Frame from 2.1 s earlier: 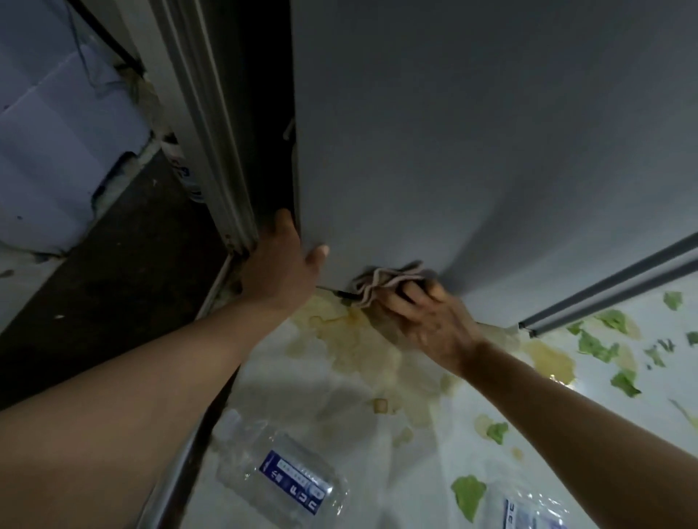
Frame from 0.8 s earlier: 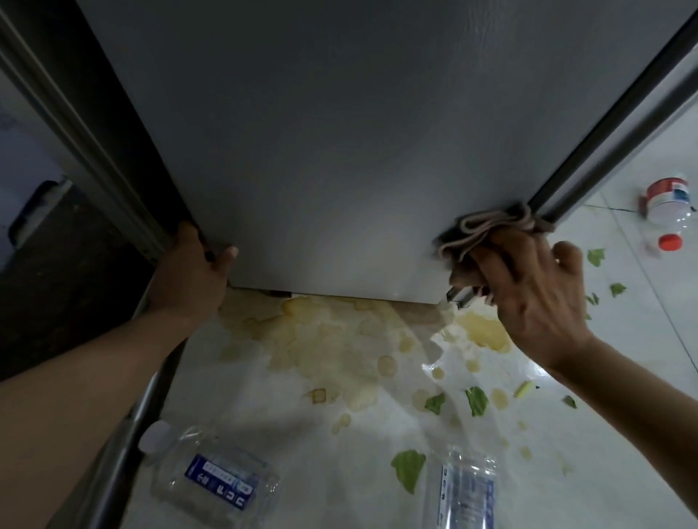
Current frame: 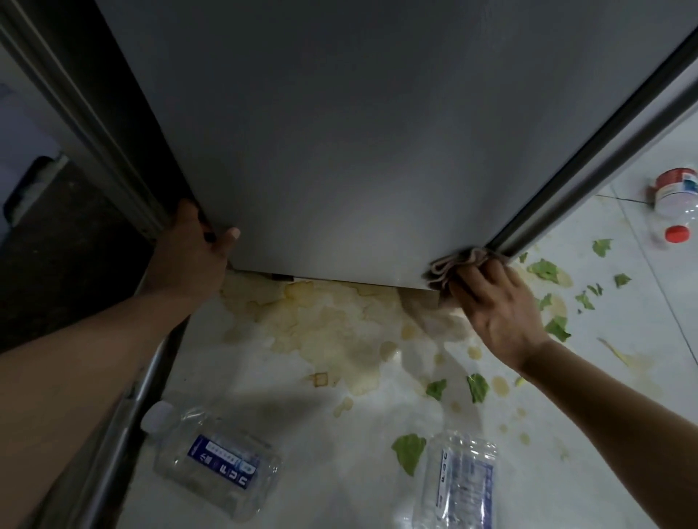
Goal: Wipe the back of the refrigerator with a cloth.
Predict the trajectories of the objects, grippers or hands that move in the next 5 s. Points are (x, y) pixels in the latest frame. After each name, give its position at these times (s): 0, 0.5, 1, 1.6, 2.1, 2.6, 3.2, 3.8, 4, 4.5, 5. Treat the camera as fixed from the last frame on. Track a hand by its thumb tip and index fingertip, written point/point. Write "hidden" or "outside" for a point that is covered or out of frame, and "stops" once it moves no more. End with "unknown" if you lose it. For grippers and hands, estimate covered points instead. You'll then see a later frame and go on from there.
brown cloth: (456, 269) (401, 282) (250, 255) (394, 279) (480, 318) (452, 290) (502, 251) outside outside outside hidden
left hand: (233, 228)/(207, 211) (234, 227)/(212, 211) (211, 242)/(217, 218) (226, 257)/(214, 228) (345, 281)/(353, 254) (438, 234)/(458, 229) (449, 210)/(480, 197) unknown
right hand: (466, 282)/(459, 275) (404, 304)/(397, 287) (237, 282)/(222, 259) (400, 309)/(369, 287) (488, 331)/(487, 302) (457, 293)/(482, 272) (514, 247)/(544, 231) outside outside unknown

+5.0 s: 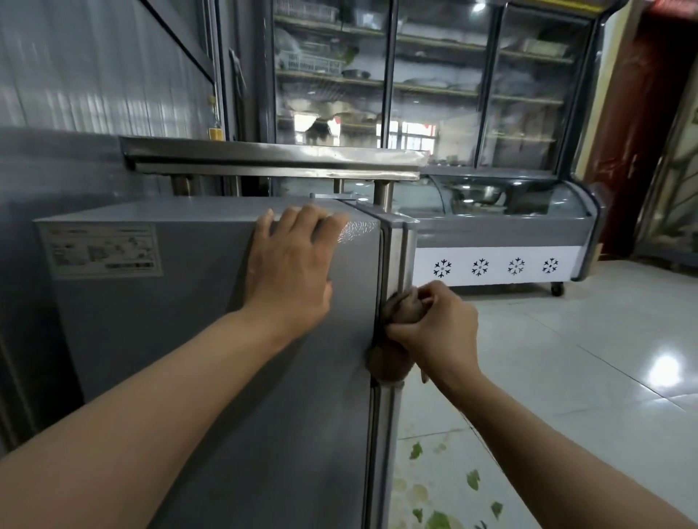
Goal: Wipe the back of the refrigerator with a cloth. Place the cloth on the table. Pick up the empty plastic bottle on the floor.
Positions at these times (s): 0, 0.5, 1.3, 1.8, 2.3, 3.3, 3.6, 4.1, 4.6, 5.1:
brown cloth: (396, 335) (401, 259) (434, 260) (433, 163) (405, 130) (380, 155) (380, 155) (380, 155) hidden hidden
left hand: (325, 282)/(340, 219) (324, 253)/(328, 224) (326, 211)/(333, 211) (309, 68)/(316, 78) (310, 41)/(310, 48) (331, 57)/(312, 60) (242, 36)/(238, 55) outside/(25, 524) outside outside
right hand: (389, 325)/(411, 299) (396, 242)/(407, 225) (433, 184)/(432, 167) (440, 56)/(406, 60) (411, 43)/(386, 54) (390, 88)/(365, 82) (374, 96)/(339, 91) outside/(353, 474) outside outside

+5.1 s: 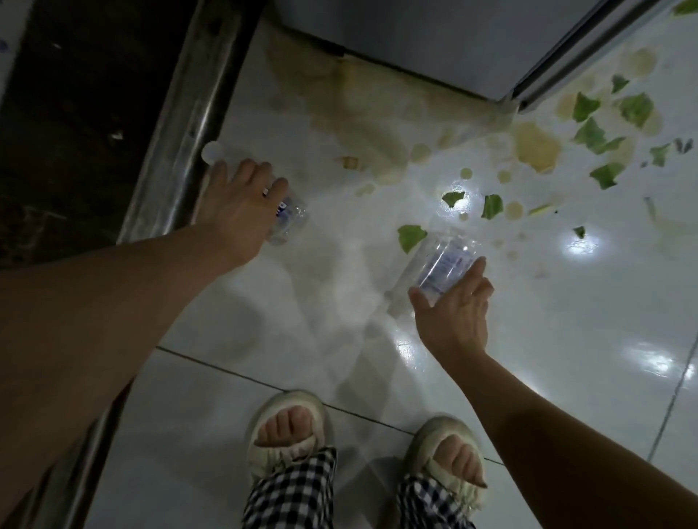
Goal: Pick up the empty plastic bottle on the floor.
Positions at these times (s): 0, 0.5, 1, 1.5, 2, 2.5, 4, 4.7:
clear bottle with dark blue label: (273, 209) (325, 225) outside hidden hidden outside outside outside
clear bottle with pale blue-white label: (438, 273) (492, 273) outside hidden hidden outside outside outside
left hand: (256, 218)/(278, 178) (317, 235)/(330, 183) unknown
right hand: (411, 287)/(481, 256) (456, 298)/(533, 251) unknown

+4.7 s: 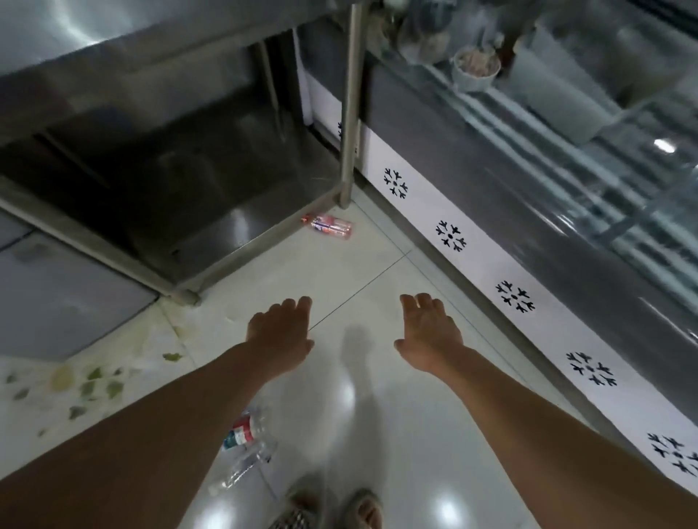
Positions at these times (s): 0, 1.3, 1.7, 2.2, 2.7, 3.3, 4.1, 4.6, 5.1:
clear bottle with pale blue-white label: (244, 466) (244, 466) (244, 466) (244, 466) (244, 466) (244, 466) (244, 466) (233, 472) (114, 475)
pink bottle with peach label: (329, 226) (329, 226) (324, 224) (315, 255) (262, 311) (236, 392) (238, 405) (227, 404) (128, 387)
left hand: (314, 333)/(307, 297) (311, 269)/(296, 261) (304, 278)/(290, 272) (300, 294)/(284, 289) (266, 370)/(240, 375) (230, 476)/(208, 479) (240, 473)/(225, 456) (237, 479)/(210, 471) (119, 490)/(66, 489)
right hand: (400, 335)/(404, 297) (346, 240)/(337, 218) (337, 239)/(331, 213) (333, 264)/(317, 239) (293, 314)/(259, 292) (259, 397)/(234, 368) (262, 414)/(240, 387) (255, 410)/(228, 384) (172, 389)/(124, 348)

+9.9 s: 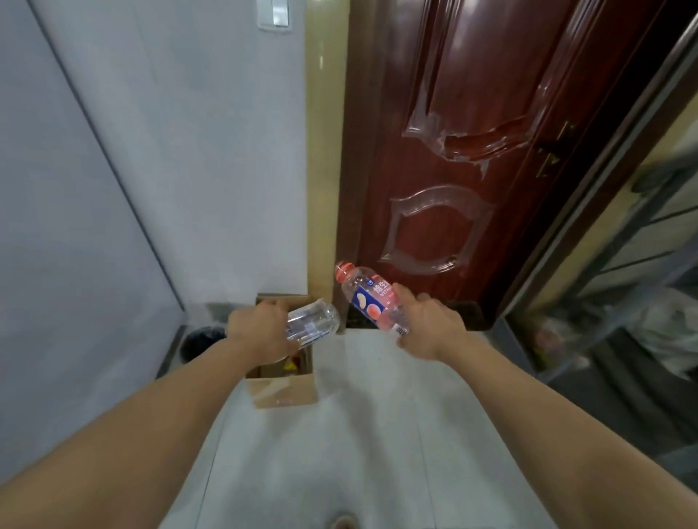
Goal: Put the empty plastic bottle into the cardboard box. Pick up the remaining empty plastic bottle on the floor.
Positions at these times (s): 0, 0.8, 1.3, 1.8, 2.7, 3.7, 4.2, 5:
clear bottle with pale blue-white label: (305, 325) (305, 253) (287, 282) (283, 304) (282, 355) (272, 352) (272, 352) hidden
pink bottle with peach label: (373, 298) (336, 221) (300, 246) (286, 276) (282, 338) (282, 322) (282, 322) hidden
left hand: (299, 336)/(285, 309) (309, 261)/(285, 257) (293, 289)/(269, 292) (288, 308)/(270, 314) (286, 360)/(270, 363) (242, 313)/(227, 306) (238, 293)/(212, 291) outside
right hand: (390, 326)/(397, 280) (353, 232)/(340, 206) (321, 250)/(299, 235) (302, 276)/(283, 268) (295, 337)/(280, 332) (262, 281)/(242, 281) (239, 246)/(216, 250) (105, 427)/(11, 448)

